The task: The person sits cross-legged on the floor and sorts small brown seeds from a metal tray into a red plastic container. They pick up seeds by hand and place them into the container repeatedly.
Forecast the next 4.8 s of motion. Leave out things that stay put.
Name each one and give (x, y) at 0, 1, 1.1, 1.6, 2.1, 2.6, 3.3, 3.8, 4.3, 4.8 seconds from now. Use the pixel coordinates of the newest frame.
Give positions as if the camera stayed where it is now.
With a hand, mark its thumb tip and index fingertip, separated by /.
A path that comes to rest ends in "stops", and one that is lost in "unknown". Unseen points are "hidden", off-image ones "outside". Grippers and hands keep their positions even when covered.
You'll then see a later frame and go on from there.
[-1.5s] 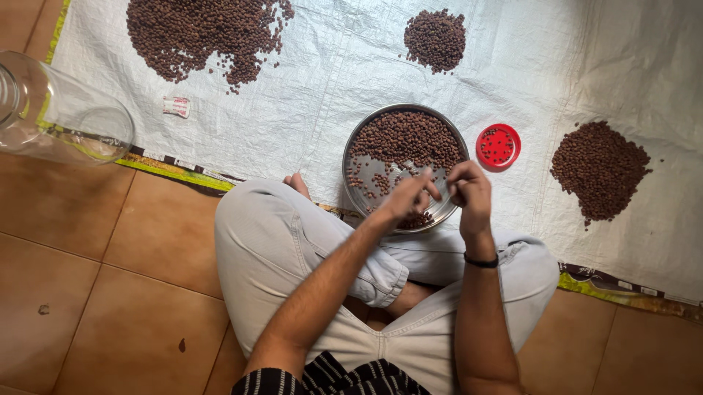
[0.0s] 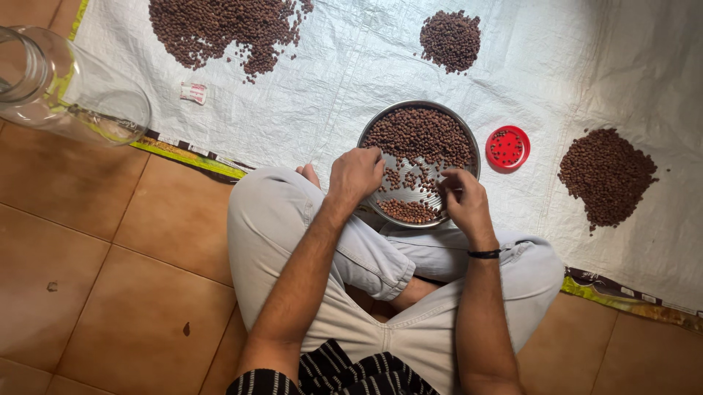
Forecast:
left hand: (384, 160)/(377, 161) (388, 162)/(384, 162) (389, 160)/(385, 160) (393, 155)/(395, 179) (384, 158)/(384, 174) (374, 160)/(367, 163) (373, 180)/(375, 177) (376, 189)/(379, 183) (380, 188)/(385, 183) (388, 188)/(393, 183)
right hand: (447, 188)/(443, 173) (441, 185)/(445, 184) (447, 185)/(451, 184) (463, 189)/(466, 188) (480, 193)/(482, 185) (437, 204)/(430, 184) (435, 203)/(427, 185) (426, 202)/(420, 181) (421, 197)/(418, 173) (412, 196)/(407, 173)

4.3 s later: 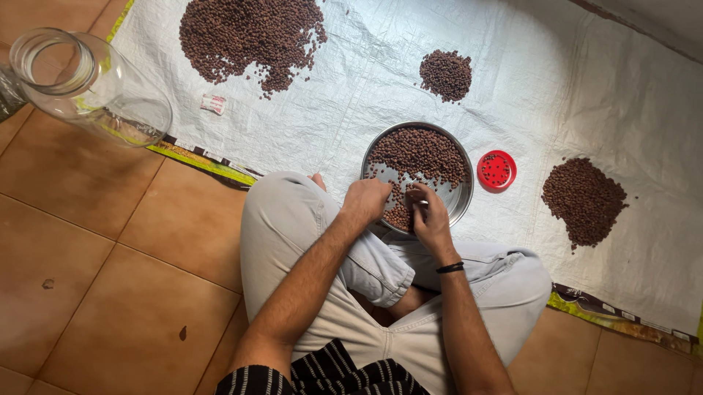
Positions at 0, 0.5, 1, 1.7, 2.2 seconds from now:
handful of small brown seeds: (399, 214) (397, 210) (398, 187) (365, 167) (364, 164)
left hand: (377, 201)/(382, 197) (384, 201)/(389, 197) (400, 190)/(397, 187) (362, 144)/(368, 155) (364, 143)/(372, 150)
right hand: (415, 206)/(413, 184) (408, 206)/(404, 184) (410, 203)/(410, 180) (399, 194)/(392, 175) (391, 195)/(385, 182)

